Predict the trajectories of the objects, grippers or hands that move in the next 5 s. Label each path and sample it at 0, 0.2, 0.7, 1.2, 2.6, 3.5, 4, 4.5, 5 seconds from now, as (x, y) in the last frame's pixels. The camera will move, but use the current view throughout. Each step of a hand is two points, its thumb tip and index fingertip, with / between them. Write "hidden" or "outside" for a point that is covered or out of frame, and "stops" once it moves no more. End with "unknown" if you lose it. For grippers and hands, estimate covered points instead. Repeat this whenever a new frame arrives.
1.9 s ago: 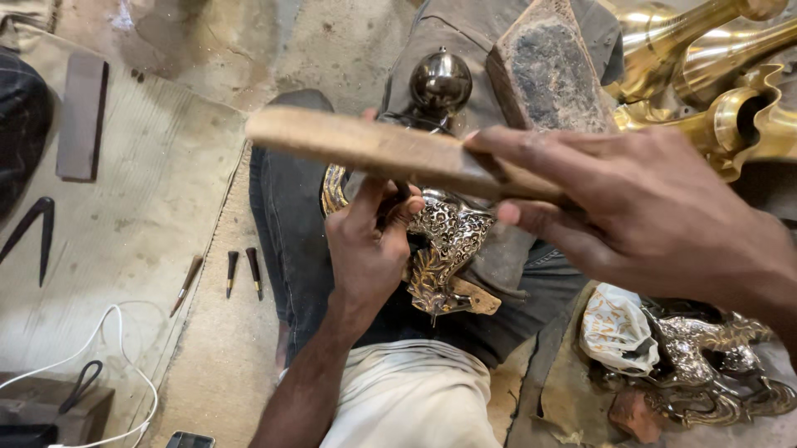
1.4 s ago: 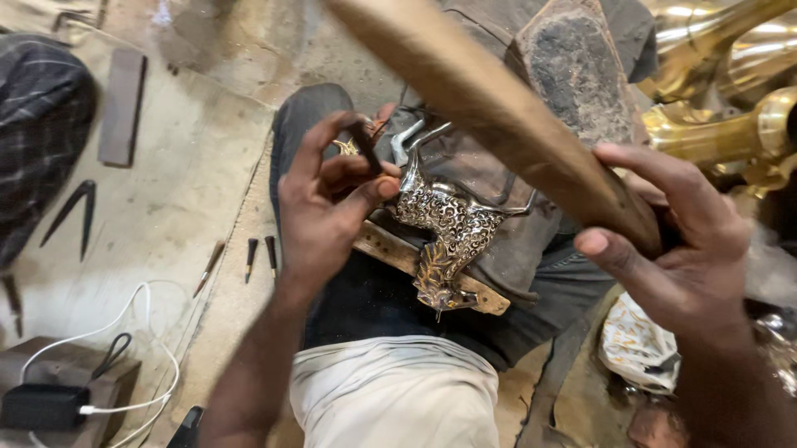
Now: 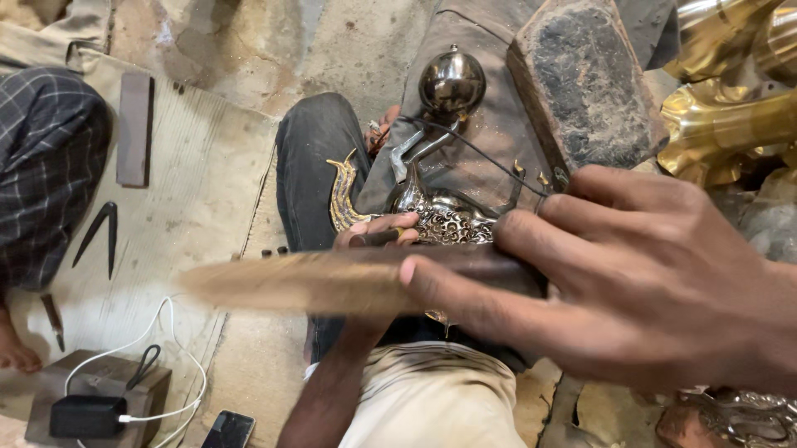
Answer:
flat wooden mallet stick: (374, 279) (301, 294) (242, 277) (318, 255) (390, 252) (399, 248) (355, 233) (266, 229) (290, 234)
left hand: (382, 245)/(359, 214) (378, 243)/(363, 213) (387, 255)/(370, 219) (387, 249)/(381, 214) (414, 240)/(387, 214) (403, 239)/(373, 202) (400, 234)/(368, 205) (405, 238)/(375, 212) (409, 236)/(370, 207)
right hand: (486, 299)/(412, 277) (495, 320)/(414, 270) (443, 310)/(369, 223) (470, 311)/(405, 228) (500, 293)/(432, 238) (495, 308)/(446, 226) (495, 311)/(460, 224) (471, 314)/(442, 214) (489, 335)/(459, 230)

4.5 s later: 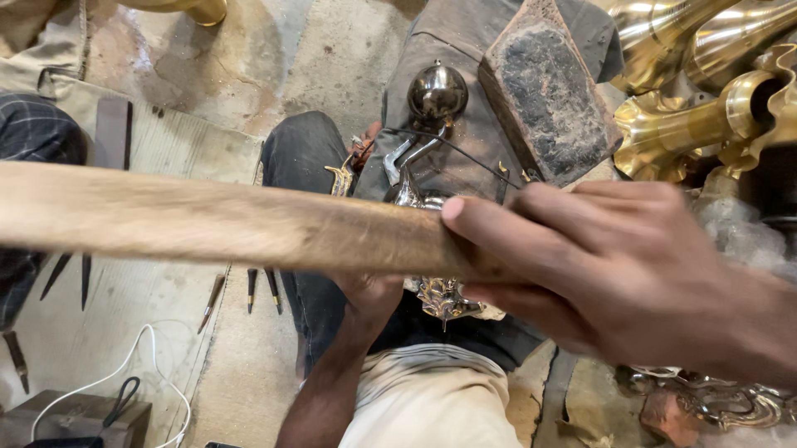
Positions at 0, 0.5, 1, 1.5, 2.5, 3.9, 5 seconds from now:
flat wooden mallet stick: (274, 228) (299, 230) (391, 224) (389, 221) (403, 209) (366, 216) (568, 152)
left hand: (394, 243)/(365, 218) (397, 241)/(359, 214) (384, 237)/(363, 209) (389, 226)/(371, 211) (394, 220)/(366, 190) (390, 230)/(373, 207) (447, 219)/(485, 168)
right hand: (468, 296)/(436, 206) (485, 313)/(454, 217) (477, 284)/(431, 200) (463, 281)/(430, 205) (511, 275)/(471, 193) (498, 281)/(452, 198) (572, 260)/(595, 209)

